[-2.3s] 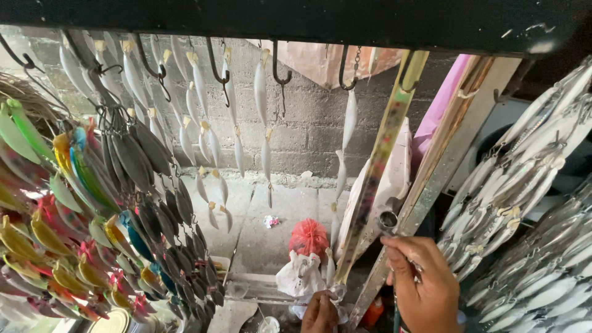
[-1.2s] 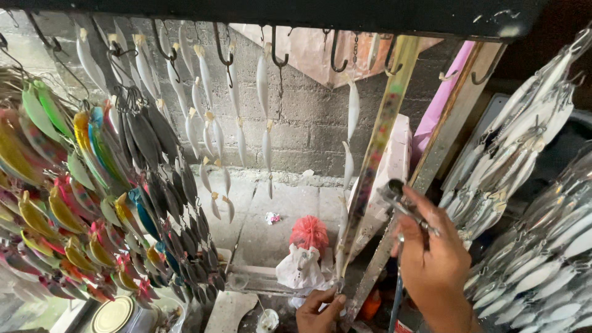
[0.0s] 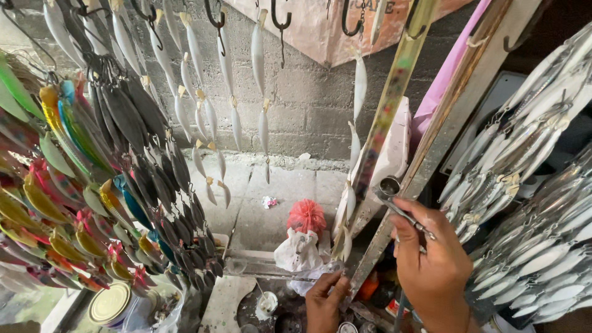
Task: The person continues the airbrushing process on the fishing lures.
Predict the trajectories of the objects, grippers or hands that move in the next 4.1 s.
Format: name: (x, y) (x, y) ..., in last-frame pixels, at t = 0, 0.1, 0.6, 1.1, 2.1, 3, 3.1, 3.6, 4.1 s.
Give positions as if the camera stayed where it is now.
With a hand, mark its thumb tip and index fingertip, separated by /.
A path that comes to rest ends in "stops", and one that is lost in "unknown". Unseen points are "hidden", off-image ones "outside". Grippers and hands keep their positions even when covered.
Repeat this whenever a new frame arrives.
silver airbrush: (401, 209) (409, 198) (407, 211) (418, 191) (413, 176) (406, 206) (399, 230) (417, 218) (394, 245)
left hand: (346, 286)/(346, 277) (346, 285)/(347, 275) (345, 284)/(355, 283) (349, 287)/(351, 280) (351, 290)/(346, 276) (338, 283)/(352, 297) (338, 283)/(353, 287) (351, 293)/(352, 287) (354, 293)/(349, 285)
right hand: (399, 227)/(403, 210) (403, 212)/(411, 200) (404, 229)/(407, 211) (416, 203)/(422, 201) (408, 188)/(418, 177) (402, 224)/(407, 210) (395, 249)/(406, 217) (413, 239)/(417, 213) (393, 264)/(398, 246)

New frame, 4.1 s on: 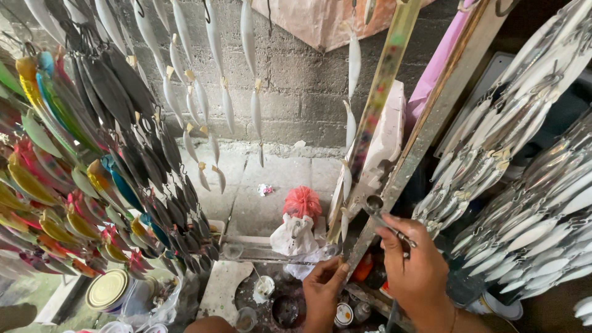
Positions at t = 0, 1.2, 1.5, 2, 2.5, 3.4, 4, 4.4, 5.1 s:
silver airbrush: (387, 222) (389, 230) (402, 205) (402, 207) (403, 210) (380, 244) (387, 253) (387, 258) (384, 259)
left hand: (348, 273)/(343, 265) (339, 268)/(348, 267) (343, 269)/(346, 263) (348, 272)/(348, 266) (340, 267)/(350, 273) (331, 267)/(347, 272) (328, 283)/(348, 292) (338, 298)/(357, 301) (357, 319)/(366, 312)
right hand: (385, 240)/(390, 223) (388, 248)/(392, 230) (398, 222)/(401, 206) (399, 224)/(403, 207) (398, 223)/(403, 214) (377, 260)/(371, 254) (385, 270)/(378, 263) (385, 274)/(376, 267) (382, 275)/(374, 269)

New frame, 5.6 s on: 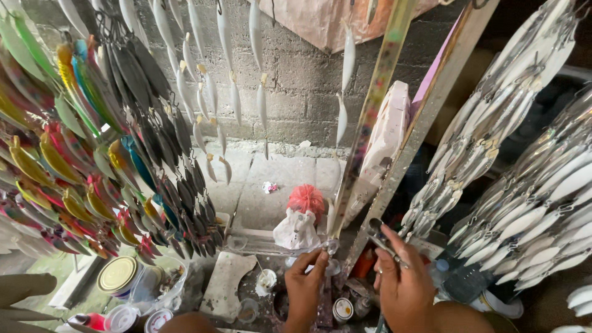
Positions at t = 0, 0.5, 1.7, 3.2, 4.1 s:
silver airbrush: (384, 242) (377, 231) (377, 233) (373, 259) (380, 236)
left hand: (327, 261)/(327, 256) (330, 255)/(330, 250) (329, 253)/(338, 253) (334, 255)/(337, 249) (325, 251)/(340, 258)
right hand: (384, 259)/(387, 234) (376, 249)/(377, 230) (376, 249)/(379, 234) (373, 272)/(374, 258) (378, 251)/(383, 238)

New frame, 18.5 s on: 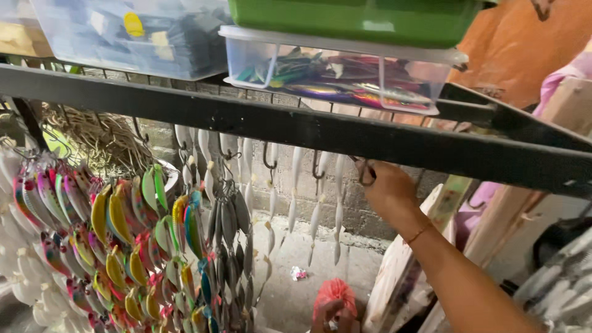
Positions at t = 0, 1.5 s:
string of white fishing lures: (355, 236) (370, 240)
left hand: (347, 316)/(345, 310) (343, 297)/(333, 279)
right hand: (371, 177)/(369, 188) (425, 201)/(435, 237)

